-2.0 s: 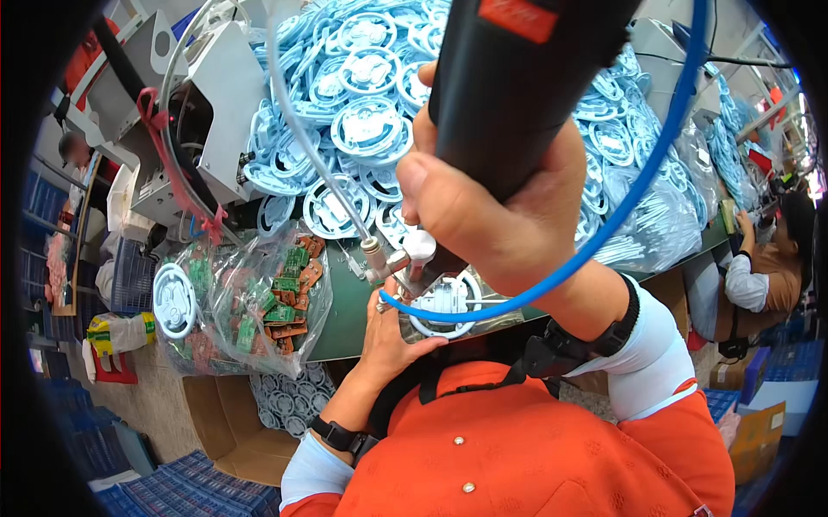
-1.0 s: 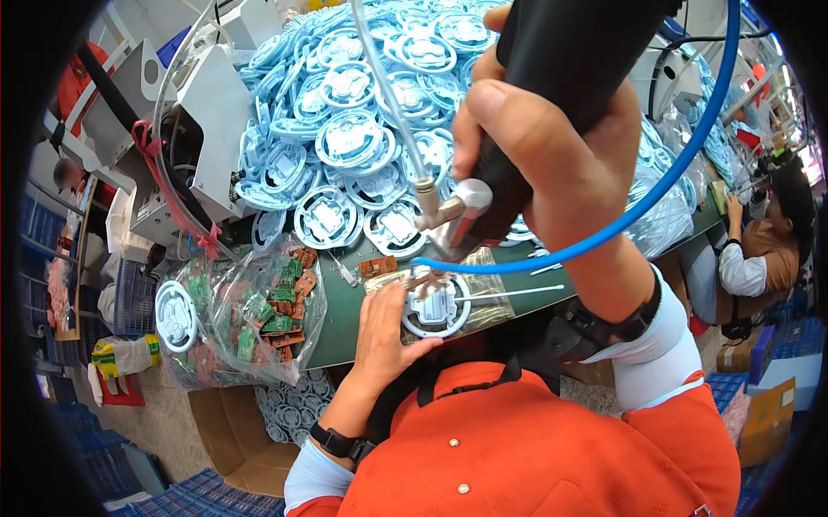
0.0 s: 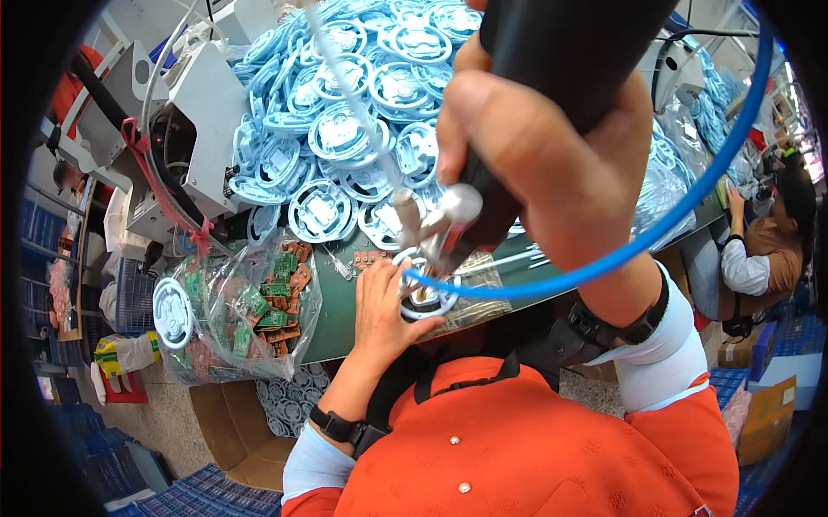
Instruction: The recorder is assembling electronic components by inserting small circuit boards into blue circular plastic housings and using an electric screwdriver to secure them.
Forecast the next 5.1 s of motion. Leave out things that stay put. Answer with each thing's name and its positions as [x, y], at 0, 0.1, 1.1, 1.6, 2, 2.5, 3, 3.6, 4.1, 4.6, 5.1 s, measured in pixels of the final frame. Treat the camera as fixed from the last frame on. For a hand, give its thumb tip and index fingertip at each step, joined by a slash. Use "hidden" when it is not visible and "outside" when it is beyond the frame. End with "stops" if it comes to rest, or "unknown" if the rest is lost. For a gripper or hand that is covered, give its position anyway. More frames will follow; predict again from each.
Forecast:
black electric screwdriver: [550, 84] [515, 89] [506, 89] [460, 136] [436, 131] [496, 104] [504, 98] [533, 95] [520, 88] [515, 61] [554, 33]
blue circular housing with antenna rod: [424, 287] [426, 283] [424, 283] [418, 293] [418, 292] [422, 285] [418, 287] [411, 280] [409, 282] [424, 290] [376, 292]
left hand: [431, 323]/[410, 267] [435, 321]/[414, 270] [437, 315]/[410, 262] [439, 311]/[414, 264] [437, 316]/[409, 259] [449, 308]/[429, 262] [449, 306]/[441, 273] [449, 312]/[460, 283] [446, 312]/[455, 284] [417, 318]/[398, 271] [381, 317]/[353, 283]
right hand: [432, 110]/[477, 91] [404, 156]/[428, 72] [418, 140]/[427, 27] [387, 212]/[391, 118] [367, 239]/[372, 138] [419, 157]/[428, 76] [429, 179]/[428, 89] [468, 138]/[477, 76] [449, 141]/[463, 78] [475, 85]/[501, 51] [572, 164]/[583, 149]

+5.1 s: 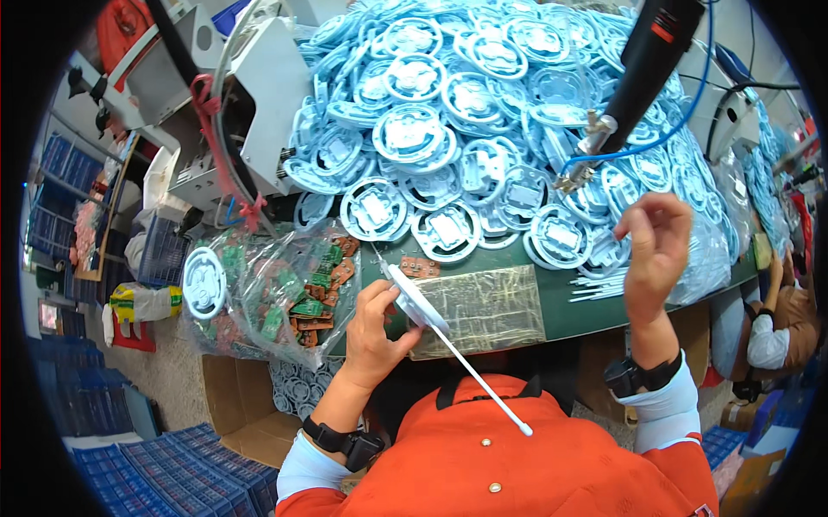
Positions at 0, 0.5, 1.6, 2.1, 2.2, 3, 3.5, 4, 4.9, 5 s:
blue circular housing with antenna rod: [417, 300] [314, 420] hidden hidden hidden hidden hidden hidden hidden hidden
blue circular housing: hidden hidden [417, 261] [462, 281] [463, 287] [485, 292] [479, 294] [471, 292] [480, 298] [480, 292]
small brown circuit board: [419, 268] [414, 265] [480, 248] [435, 298] [423, 302] [438, 302] [429, 307] [445, 300] [416, 281] [419, 284]
left hand: [416, 324]/[397, 289] [304, 431]/[300, 403] [411, 295]/[413, 281] [432, 310]/[426, 288] [411, 308]/[403, 288] [430, 316]/[433, 303] [424, 315]/[427, 306] [440, 310]/[443, 298] [408, 291]/[410, 280] [411, 294]/[412, 283]
right hand: [633, 212]/[645, 199] [437, 269]/[440, 264] [489, 261]/[489, 251] [452, 317]/[455, 302] [458, 327]/[462, 305] [516, 330]/[508, 316] [531, 317]/[514, 300] [512, 326]/[498, 311] [485, 340]/[479, 313] [489, 338]/[482, 313]

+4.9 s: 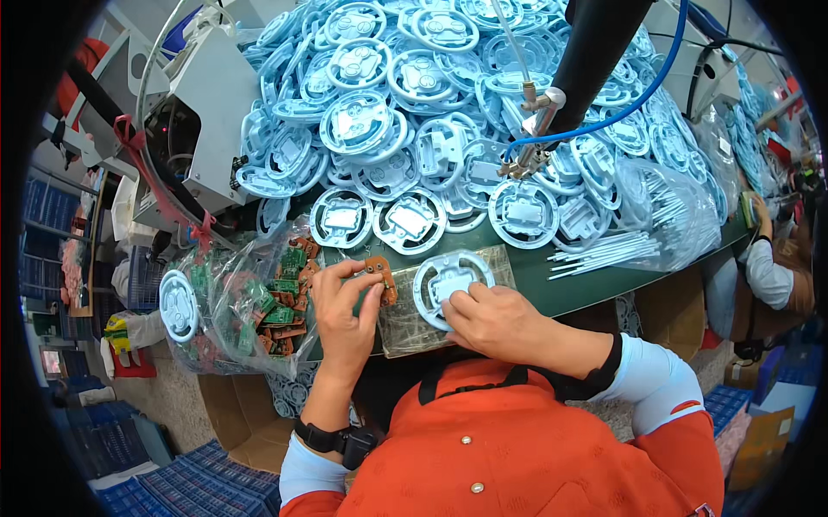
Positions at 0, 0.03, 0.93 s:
small brown circuit board: [380, 278] [384, 281] [432, 287]
left hand: [376, 288]/[375, 278] [379, 291]/[377, 280] [429, 293]/[432, 283]
right hand: [463, 330]/[453, 303] [467, 328]/[456, 303] [481, 313]/[466, 296]

